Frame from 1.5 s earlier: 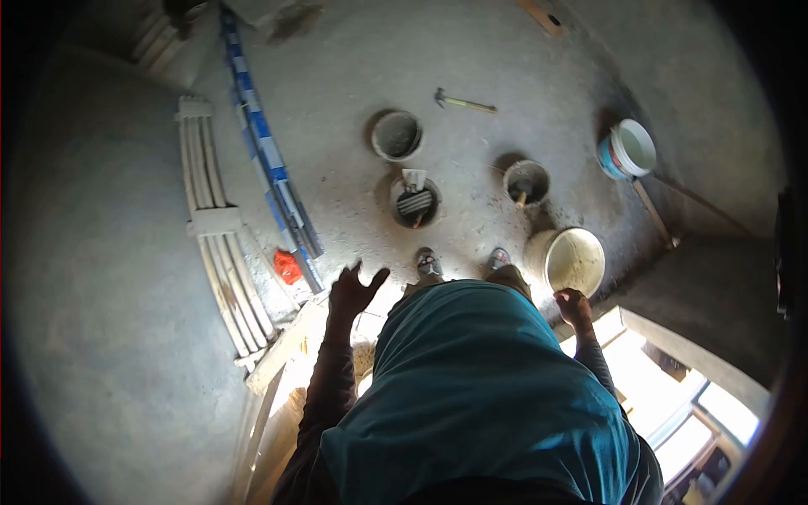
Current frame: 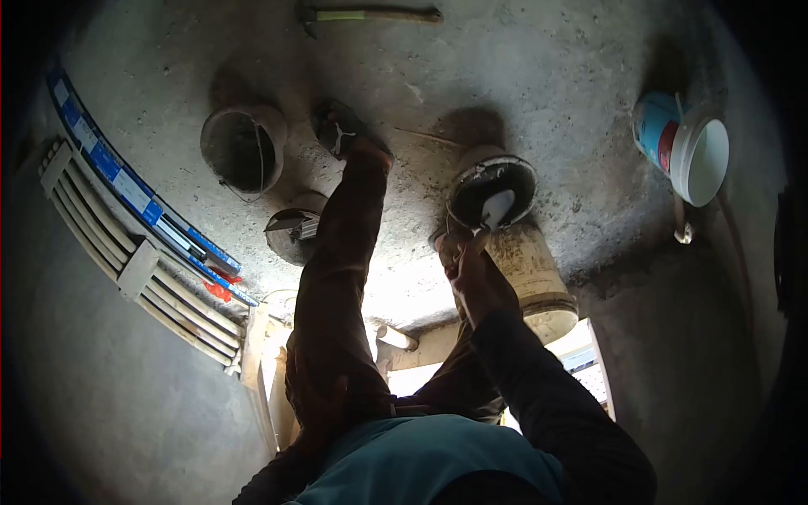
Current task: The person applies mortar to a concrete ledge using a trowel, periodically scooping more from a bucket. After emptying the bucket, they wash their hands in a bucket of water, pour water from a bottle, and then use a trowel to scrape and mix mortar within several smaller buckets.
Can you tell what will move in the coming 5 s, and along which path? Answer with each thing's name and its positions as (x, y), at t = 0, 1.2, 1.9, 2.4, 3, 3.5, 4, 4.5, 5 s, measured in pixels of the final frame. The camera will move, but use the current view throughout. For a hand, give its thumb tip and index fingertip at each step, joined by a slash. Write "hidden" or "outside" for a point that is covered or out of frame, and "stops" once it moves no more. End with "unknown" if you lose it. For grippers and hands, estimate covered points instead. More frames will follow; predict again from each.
wooden-handled trowel: (490, 220) hidden (112, 86) (111, 128) (205, 151) (242, 132) (224, 131) (234, 121) (225, 119)
small dark bucket with wire handle: (491, 192) (157, 30) (189, 76) stops
grey mortar bucket: (244, 149) (244, 149) (244, 149) (244, 149) (247, 144) (262, 128) (259, 124) (252, 120) (252, 115)
left hand: (342, 376)/(297, 346) (258, 373)/(252, 332) (218, 247)/(227, 276) (261, 168)/(291, 165) (250, 192)/(256, 199) (256, 180)/(261, 186) (243, 176)/(261, 178) (246, 184)/(255, 178) (245, 181)/(247, 172)
right hand: (463, 233)/(459, 241) (93, 44)/(107, 36) (119, 103)/(139, 84) (143, 135)/(142, 123) (202, 126)/(194, 136) (250, 114)/(246, 118) (220, 103)/(219, 114) (243, 106)/(243, 106) (239, 97)/(241, 93)

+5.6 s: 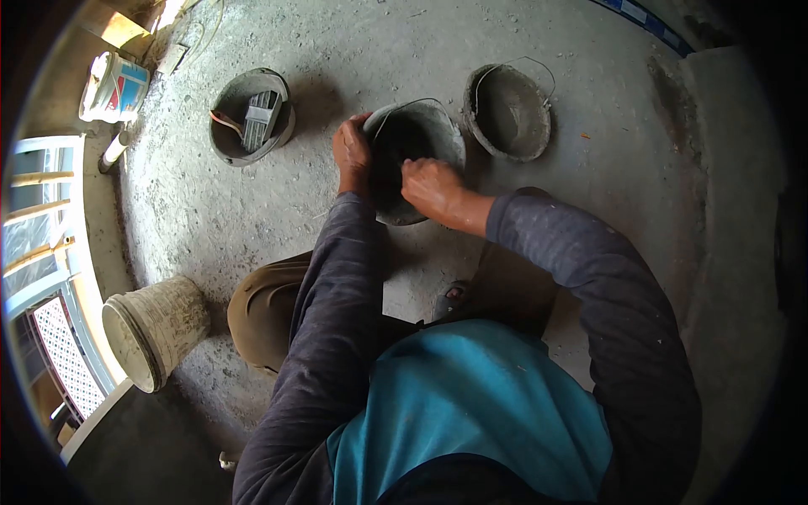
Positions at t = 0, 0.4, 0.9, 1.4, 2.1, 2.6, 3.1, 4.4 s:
wooden-handled trowel: (407, 164) (423, 158) (436, 159) (435, 178) (430, 200) (410, 181) (412, 180) (388, 180)
grey mortar bucket: (413, 162) (412, 159) (416, 161) (410, 161) (411, 162) (406, 160) (394, 148) (385, 152)
left hand: (348, 115)/(369, 110) (352, 118)/(369, 114) (358, 116)/(372, 112) (348, 125)/(362, 121) (350, 123)/(365, 119) (337, 127)/(356, 120) (329, 113)/(324, 113) (222, 377)/(206, 371)
right hand: (420, 178)/(420, 170) (430, 176)/(433, 161) (440, 178)/(446, 165) (450, 203)/(452, 191) (424, 217)/(426, 219) (428, 203)/(425, 188) (438, 175)/(447, 168) (404, 189)/(403, 186)

